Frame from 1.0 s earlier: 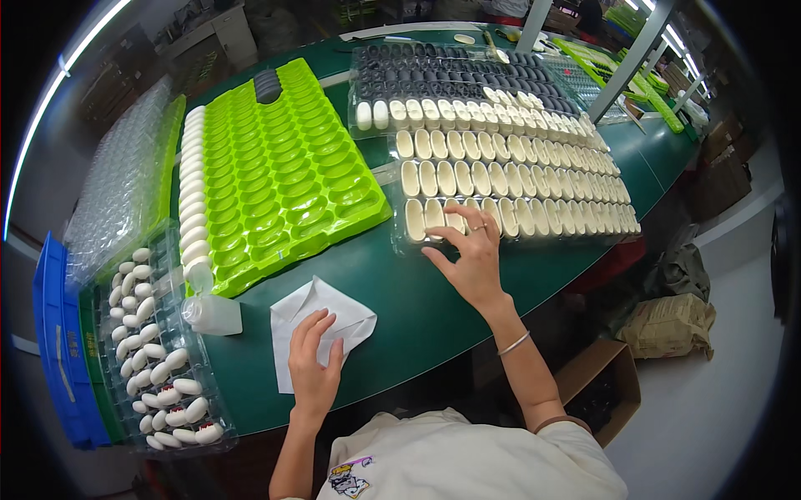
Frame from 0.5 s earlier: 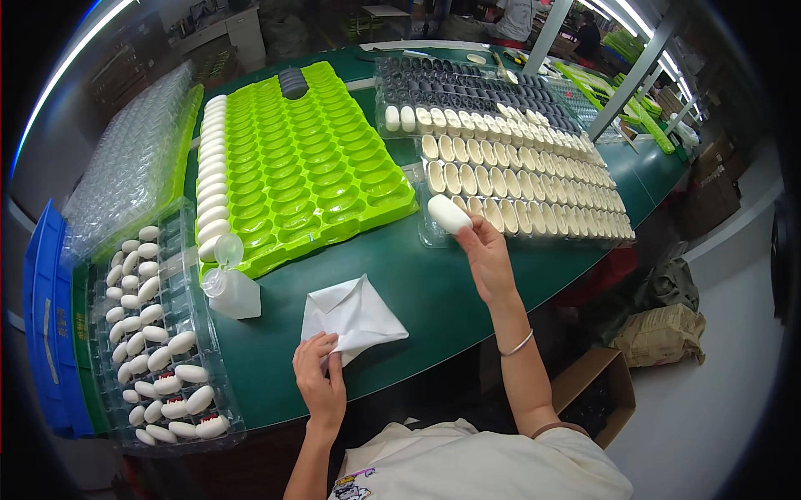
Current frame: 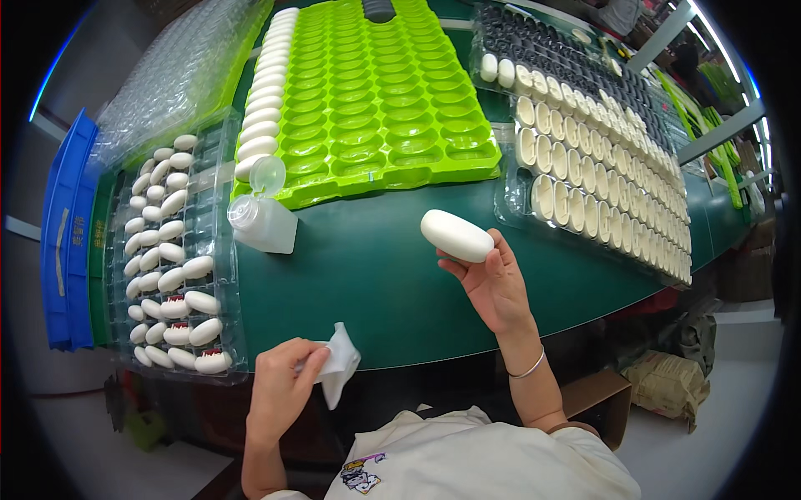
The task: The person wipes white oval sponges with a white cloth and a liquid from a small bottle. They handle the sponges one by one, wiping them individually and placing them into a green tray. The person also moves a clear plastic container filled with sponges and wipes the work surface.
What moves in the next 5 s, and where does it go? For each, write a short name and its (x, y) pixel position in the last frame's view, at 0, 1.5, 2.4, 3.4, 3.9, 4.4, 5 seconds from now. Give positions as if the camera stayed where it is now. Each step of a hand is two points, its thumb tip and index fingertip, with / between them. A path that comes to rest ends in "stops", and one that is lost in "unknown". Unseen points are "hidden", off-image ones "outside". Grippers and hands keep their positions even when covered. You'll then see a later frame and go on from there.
white oval plastic shell: (457, 236) (399, 318) (399, 324) (372, 328) (380, 340) (396, 327) (404, 306)
white wiping cloth: (337, 362) (255, 198) (373, 306) (351, 308) (360, 314) (363, 325) (354, 293)
left hand: (323, 347)/(318, 351) (228, 232)/(226, 203) (368, 354)/(362, 324) (364, 347)/(330, 302) (338, 310)/(347, 303) (375, 313)/(368, 298) (391, 346)/(388, 310)
right hand: (497, 251)/(474, 244) (414, 315)/(407, 308) (390, 346)/(385, 329) (382, 363)/(385, 347) (413, 351)/(392, 347) (419, 313)/(381, 311) (416, 311)/(385, 309)

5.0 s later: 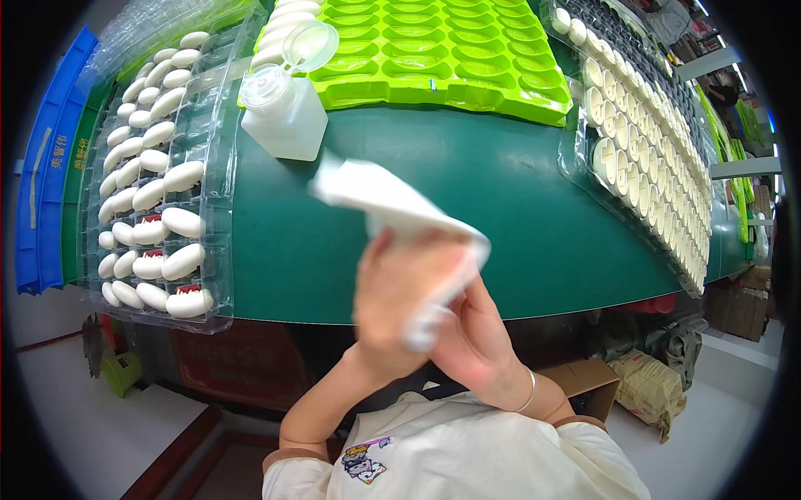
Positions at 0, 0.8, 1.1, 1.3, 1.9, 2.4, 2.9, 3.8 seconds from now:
white oval plastic shell: (456, 247) (469, 216) (460, 213) (456, 209) (456, 201) (455, 200) (466, 209) (453, 298)
white wiping cloth: (403, 219) (153, 94) (211, 87) (282, 125) (148, 61) (267, 108) (250, 112) (413, 259)
left hand: (445, 298)/(446, 248) (214, 18)/(212, 27) outside/(156, 54) (253, 105)/(250, 84) unknown
right hand: (469, 257)/(427, 250) (522, 219)/(474, 208) (511, 214)/(464, 206) (507, 211)/(459, 202) (503, 201)/(463, 199) (506, 199)/(455, 190) (509, 243)/(476, 240) (466, 323)/(445, 314)

